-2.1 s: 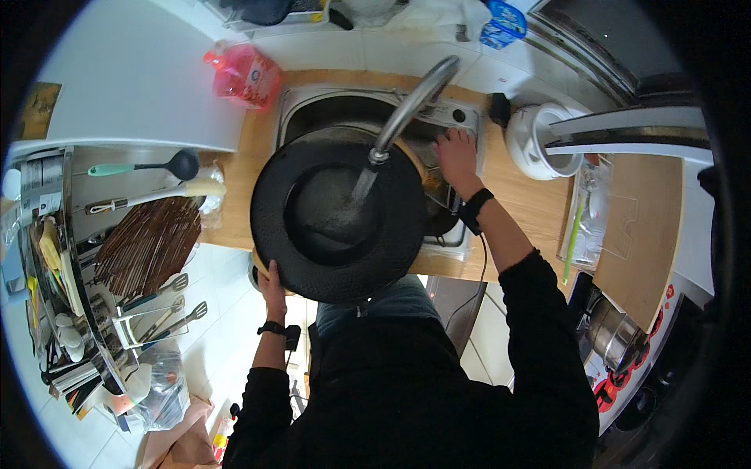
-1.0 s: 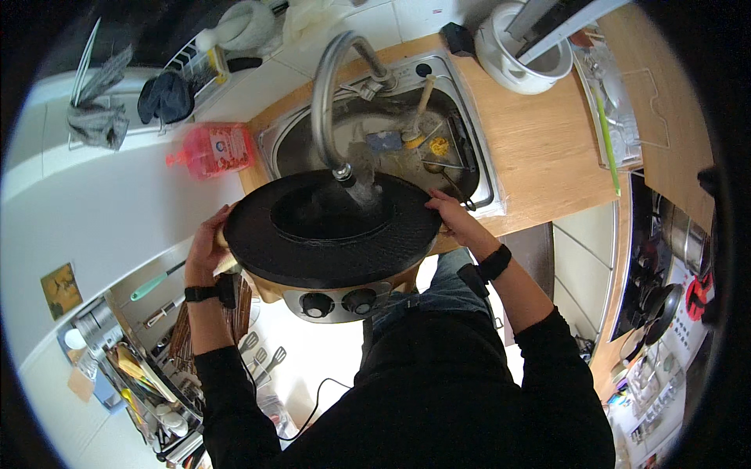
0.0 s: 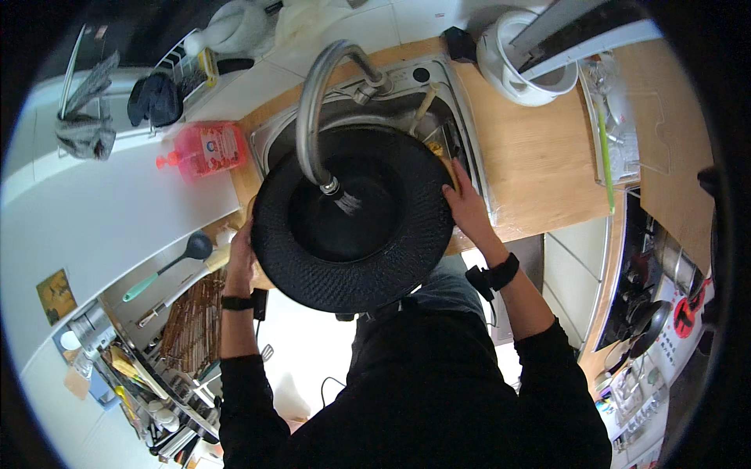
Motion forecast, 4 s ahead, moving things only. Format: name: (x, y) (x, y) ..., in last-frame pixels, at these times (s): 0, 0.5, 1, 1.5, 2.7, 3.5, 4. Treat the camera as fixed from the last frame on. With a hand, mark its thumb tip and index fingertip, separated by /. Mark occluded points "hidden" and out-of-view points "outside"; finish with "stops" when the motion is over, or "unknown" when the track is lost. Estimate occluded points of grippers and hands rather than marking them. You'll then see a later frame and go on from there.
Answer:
round black and gold electric grill pot: (352, 218) (363, 192) (359, 216) (402, 208) (358, 235) stops
left hand: (248, 219)/(263, 216) (280, 221)/(276, 220) (272, 233)/(274, 239) (322, 219)/(310, 219) (321, 283)/(299, 281) (286, 258)/(287, 262) (282, 251)/(285, 258)
right hand: (445, 187)/(458, 159) (459, 183)/(473, 163) (449, 181)/(462, 173) (502, 195)/(510, 184) (437, 191)/(445, 171) (440, 227)/(455, 207) (444, 233)/(460, 219)

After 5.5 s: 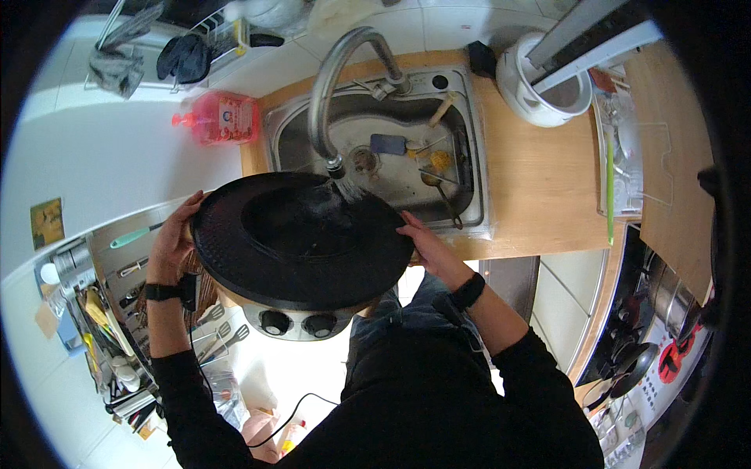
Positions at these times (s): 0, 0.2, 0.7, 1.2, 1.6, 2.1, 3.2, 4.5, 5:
round black and gold electric grill pot: (303, 246) (287, 241) (286, 237) (350, 215) (358, 200) (355, 216) (355, 225) (349, 232) (274, 259)
left hand: (197, 201)/(206, 191) (178, 171)/(190, 166) (178, 143)/(192, 141) (251, 216)/(256, 218) (270, 226)/(278, 223) (293, 246)/(282, 243) (274, 233)/(281, 251) (278, 250)/(284, 266) (170, 214)/(168, 202)
right hand: (400, 231)/(398, 215) (381, 234)/(374, 230) (371, 235)/(356, 236) (455, 190)/(458, 192) (467, 178)/(465, 171) (416, 191)/(452, 173) (437, 193)/(449, 193) (425, 202)/(439, 173) (366, 234)/(363, 231)

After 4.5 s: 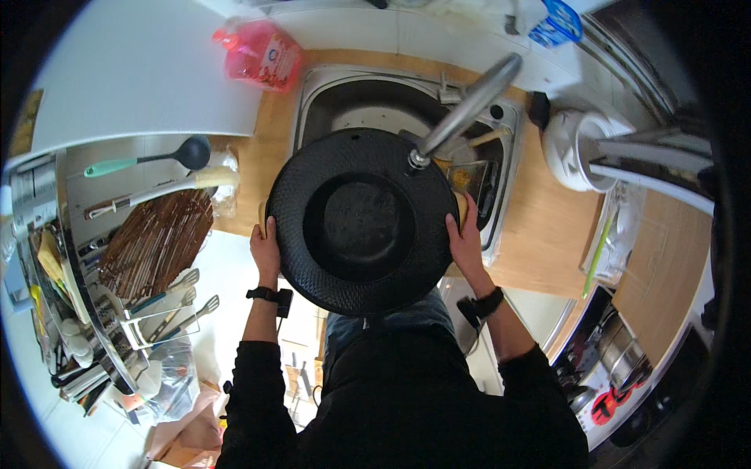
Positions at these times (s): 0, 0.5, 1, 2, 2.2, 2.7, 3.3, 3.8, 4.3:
round black and gold electric grill pot: (360, 223) (283, 234) (300, 216) (304, 226) (286, 226) (265, 262) (259, 285) (282, 244) (303, 221)
left hand: (272, 219)/(272, 238) (181, 149)/(175, 133) (260, 74)/(230, 62) (211, 177)/(210, 158) (189, 179)/(188, 162) (180, 180)/(181, 168) (163, 188)/(164, 179) (155, 180)/(152, 163) (228, 122)/(223, 116)
right hand: (448, 217)/(467, 193) (374, 228)/(368, 223) (366, 231)/(346, 225) (374, 299)/(382, 278) (358, 316)/(363, 297) (353, 344)/(344, 325) (361, 345)/(352, 329) (361, 334)/(355, 320) (382, 281)/(375, 269)

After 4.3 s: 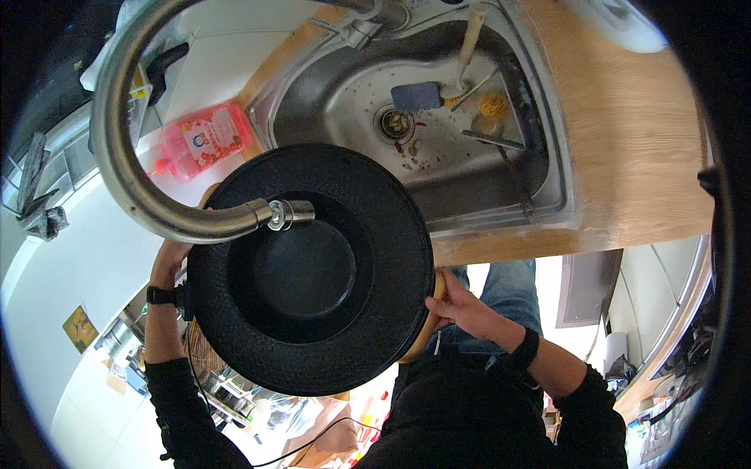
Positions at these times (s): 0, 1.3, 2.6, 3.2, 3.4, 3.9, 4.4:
round black and gold electric grill pot: (310, 270) (354, 236) (373, 221) stops
blue-gray scouring sponge: (417, 96) (417, 96) (417, 96) (411, 83) (421, 91) (464, 138) hidden
left hand: (206, 221)/(208, 210) (330, 277)/(338, 269) (350, 307)/(359, 297) stops
right hand: (423, 300)/(426, 278) (359, 164)/(345, 125) (418, 140)/(416, 122) (422, 94)/(424, 75) (424, 84)/(421, 98) (439, 106)/(443, 119) (405, 101)/(405, 103)

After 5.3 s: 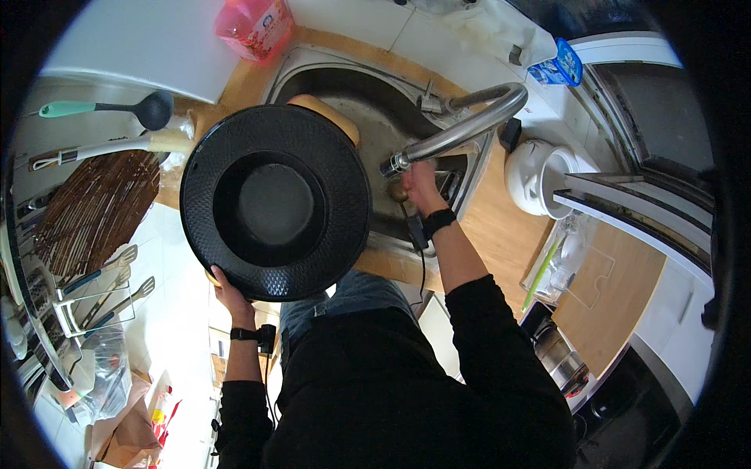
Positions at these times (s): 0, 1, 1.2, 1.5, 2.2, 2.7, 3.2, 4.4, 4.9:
blue-gray scouring sponge: hidden (294, 28) (283, 2) outside (308, 7) (279, 7) (258, 7) (330, 181) (307, 198)
left hand: (214, 267)/(221, 263) (226, 260)/(233, 253) (224, 263)/(233, 255) (226, 266)/(233, 258) (227, 267)/(234, 259) (225, 267)/(233, 260) (226, 268)/(233, 260) (221, 256)/(228, 248) (222, 255)/(232, 248)
right hand: (409, 154)/(404, 158) (284, 21)/outside outside outside (283, 7)/(315, 0) outside outside (317, 185)/(326, 176) (297, 194)/(291, 182)

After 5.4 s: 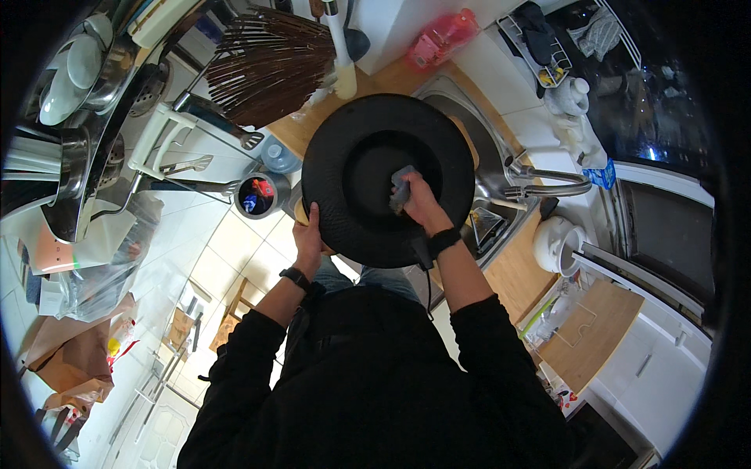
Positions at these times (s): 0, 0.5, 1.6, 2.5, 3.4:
blue-gray scouring sponge: (401, 188) (413, 195) (415, 184) (406, 214) (361, 216)
right hand: (404, 173)/(402, 173) (411, 180)/(411, 182) (412, 166)/(408, 175) (396, 231)/(394, 214) (369, 213)/(367, 203)

